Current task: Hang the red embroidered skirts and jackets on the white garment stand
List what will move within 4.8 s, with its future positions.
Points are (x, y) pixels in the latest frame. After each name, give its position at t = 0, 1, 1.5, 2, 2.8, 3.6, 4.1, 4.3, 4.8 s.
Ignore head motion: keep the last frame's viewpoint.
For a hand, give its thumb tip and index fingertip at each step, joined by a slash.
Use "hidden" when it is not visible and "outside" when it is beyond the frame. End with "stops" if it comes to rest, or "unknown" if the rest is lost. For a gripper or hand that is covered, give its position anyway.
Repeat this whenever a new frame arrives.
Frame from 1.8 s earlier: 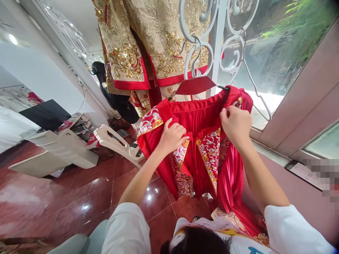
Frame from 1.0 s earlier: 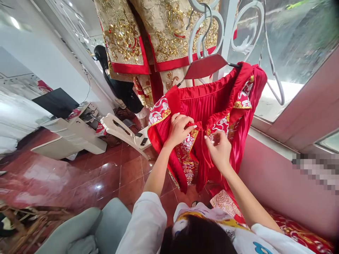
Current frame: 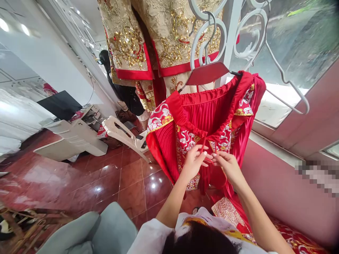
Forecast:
left hand: (206, 151)/(206, 148) (205, 153)/(205, 151) (207, 157)/(206, 159) (208, 158)/(207, 158) (168, 137)/(168, 136) (197, 146)/(193, 143) (200, 136)/(197, 137) (198, 135)/(197, 136) (194, 142)/(194, 146)
right hand: (213, 153)/(213, 158) (206, 167)/(207, 165) (215, 166)/(217, 162) (211, 160)/(210, 155) (238, 139)/(236, 134) (207, 135)/(208, 137) (207, 135)/(205, 132) (204, 132)/(202, 131) (208, 132)/(207, 133)

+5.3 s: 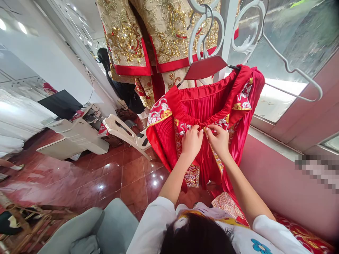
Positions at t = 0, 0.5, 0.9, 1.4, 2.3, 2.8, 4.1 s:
red pleated embroidered skirt: (204, 130) (204, 130) (206, 131) (205, 134) stops
left hand: (201, 130)/(201, 130) (201, 130)/(200, 131) (194, 119)/(191, 125) (181, 124)/(179, 128) (200, 117)/(201, 121) (192, 112)/(181, 123) (204, 111)/(203, 114)
right hand: (208, 128)/(207, 128) (206, 128)/(206, 132) (232, 116)/(230, 115) (227, 112)/(225, 106) (213, 113)/(219, 119) (222, 103)/(238, 112) (207, 108)/(200, 107)

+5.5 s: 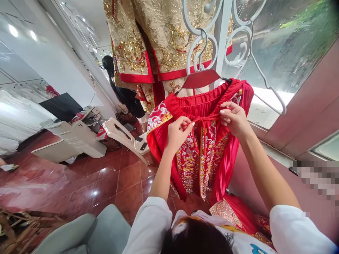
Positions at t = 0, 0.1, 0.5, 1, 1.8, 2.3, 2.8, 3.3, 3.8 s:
left hand: (193, 124)/(190, 125) (196, 126)/(195, 123) (193, 112)/(194, 107) (185, 117)/(183, 116) (189, 131)/(189, 134) (188, 121)/(191, 122) (182, 119)/(184, 121) (189, 115)/(198, 112) (188, 107)/(188, 115)
right hand: (220, 113)/(222, 107) (220, 114)/(220, 105) (220, 107)/(217, 96) (222, 106)/(225, 101) (219, 128)/(221, 134) (226, 117)/(224, 120) (228, 112)/(227, 114) (218, 111)/(214, 107) (221, 95)/(219, 99)

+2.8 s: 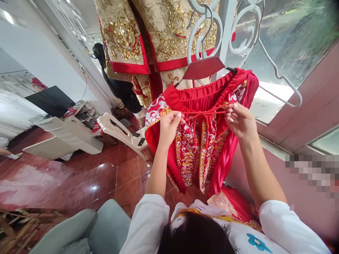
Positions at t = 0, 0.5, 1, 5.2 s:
red pleated embroidered skirt: (200, 131) (200, 132) (200, 130) (196, 123)
red embroidered jacket: (318, 246) (318, 246) hidden (247, 196)
left hand: (182, 113)/(184, 116) (190, 109)/(199, 105) (189, 100)/(189, 109) (215, 176)/(225, 176)
right hand: (231, 106)/(230, 107) (222, 104)/(216, 100) (225, 87)/(223, 91) (253, 188)/(263, 170)

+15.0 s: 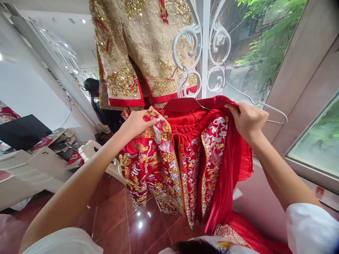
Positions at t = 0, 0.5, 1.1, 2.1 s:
red pleated embroidered skirt: (201, 166) (202, 168) (202, 173) (204, 176)
red embroidered jacket: (151, 159) (151, 150) (152, 149) (157, 147)
left hand: (159, 120)/(153, 119) (224, 126)/(224, 115) (227, 121)/(227, 116) (230, 127)/(223, 127)
right hand: (226, 106)/(241, 116) (229, 104)/(240, 115) (223, 109)/(230, 118) (236, 132)/(219, 131)

